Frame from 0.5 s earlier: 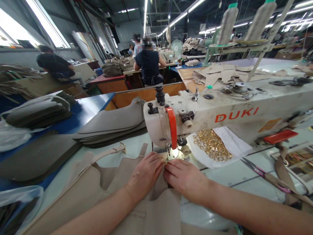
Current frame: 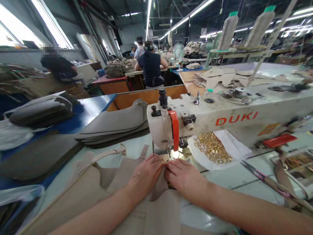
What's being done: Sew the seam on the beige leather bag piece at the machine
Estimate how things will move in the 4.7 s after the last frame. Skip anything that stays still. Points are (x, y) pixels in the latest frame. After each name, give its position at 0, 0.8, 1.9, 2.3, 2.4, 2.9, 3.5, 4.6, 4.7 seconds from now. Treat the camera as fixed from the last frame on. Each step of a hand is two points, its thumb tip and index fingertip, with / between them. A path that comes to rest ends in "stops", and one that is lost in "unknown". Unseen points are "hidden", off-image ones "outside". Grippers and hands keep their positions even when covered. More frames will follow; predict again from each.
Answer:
beige leather bag piece: (136, 204) (139, 207) (141, 189) (140, 188) (139, 188) (140, 190) (140, 193) (144, 207) (143, 207)
right hand: (167, 179)/(166, 175) (170, 175)/(170, 175) (170, 184)/(171, 182) (170, 182)/(172, 181) (170, 182)/(172, 181) (171, 183)/(173, 182) (171, 182)/(173, 182) (171, 180)/(171, 177) (171, 180)/(171, 177)

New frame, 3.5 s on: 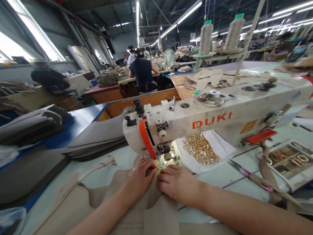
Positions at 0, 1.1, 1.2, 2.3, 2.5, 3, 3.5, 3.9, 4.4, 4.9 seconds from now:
beige leather bag piece: (127, 205) (131, 219) (131, 220) (131, 209) (132, 208) (131, 210) (132, 215) (132, 216) (131, 222) (134, 215)
right hand: (160, 190)/(163, 189) (160, 187)/(161, 185) (160, 187)/(161, 185) (160, 188)/(162, 187) (160, 188)/(162, 187) (160, 188)/(161, 186) (160, 189)/(162, 187) (160, 188)/(162, 186) (160, 186)/(161, 184) (162, 183)/(163, 180)

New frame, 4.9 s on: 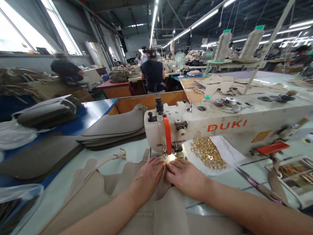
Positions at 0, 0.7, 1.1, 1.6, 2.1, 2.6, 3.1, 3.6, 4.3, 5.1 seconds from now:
beige leather bag piece: (141, 206) (147, 201) (147, 195) (149, 199) (147, 203) (146, 206) (147, 201) (146, 199) (146, 197) (146, 200)
left hand: (164, 167)/(168, 169) (165, 161)/(169, 163) (163, 160)/(167, 160) (165, 160)/(168, 161) (164, 160)/(168, 162) (162, 165)/(168, 163) (163, 157)/(165, 160) (161, 159)/(164, 159) (161, 158)/(164, 159) (161, 163)/(167, 161)
right hand: (168, 180)/(169, 178) (170, 171)/(167, 169) (170, 170)/(169, 170) (171, 170)/(168, 169) (171, 171)/(168, 169) (171, 174)/(169, 172) (171, 174)/(168, 172) (171, 172)/(168, 170) (170, 172)/(168, 170) (171, 174)/(170, 173)

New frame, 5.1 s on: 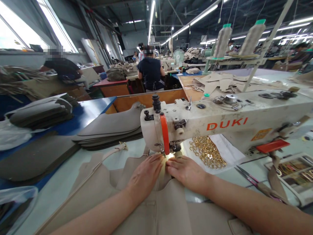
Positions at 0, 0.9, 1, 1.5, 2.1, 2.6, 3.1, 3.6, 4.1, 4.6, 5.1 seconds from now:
beige leather bag piece: (144, 201) (144, 201) (144, 201) (144, 201) (144, 202) (143, 203) (142, 203) (143, 202) (143, 199) (143, 203) (123, 229)
left hand: (160, 163)/(166, 161) (161, 162)/(166, 164) (161, 162)/(166, 164) (162, 161)/(168, 162) (161, 161)/(167, 158) (161, 162)/(167, 160) (160, 164)/(166, 162) (160, 165)/(166, 164) (161, 161)/(167, 161) (161, 162)/(166, 160) (149, 180)/(158, 174)
right hand: (169, 174)/(169, 173) (170, 172)/(169, 172) (170, 172)/(169, 172) (170, 171)/(168, 171) (179, 144)/(183, 153) (179, 144)/(185, 153) (180, 145)/(184, 154) (168, 175)/(167, 173) (169, 171)/(166, 168) (169, 171)/(167, 169) (159, 196)/(157, 188)

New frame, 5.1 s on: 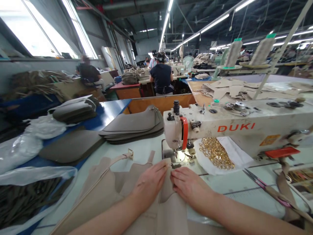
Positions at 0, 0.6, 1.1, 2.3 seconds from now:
beige leather bag piece: (143, 209) (141, 197) (141, 198) (135, 206)
small yellow thread snips: hidden (172, 172) (172, 169) (181, 181)
left hand: (163, 172)/(170, 169) (163, 167)/(165, 169) (162, 169)/(165, 171) (160, 180)/(164, 182)
right hand: (171, 188)/(169, 181) (173, 176)/(171, 176) (170, 169)/(169, 173) (171, 176)/(169, 182)

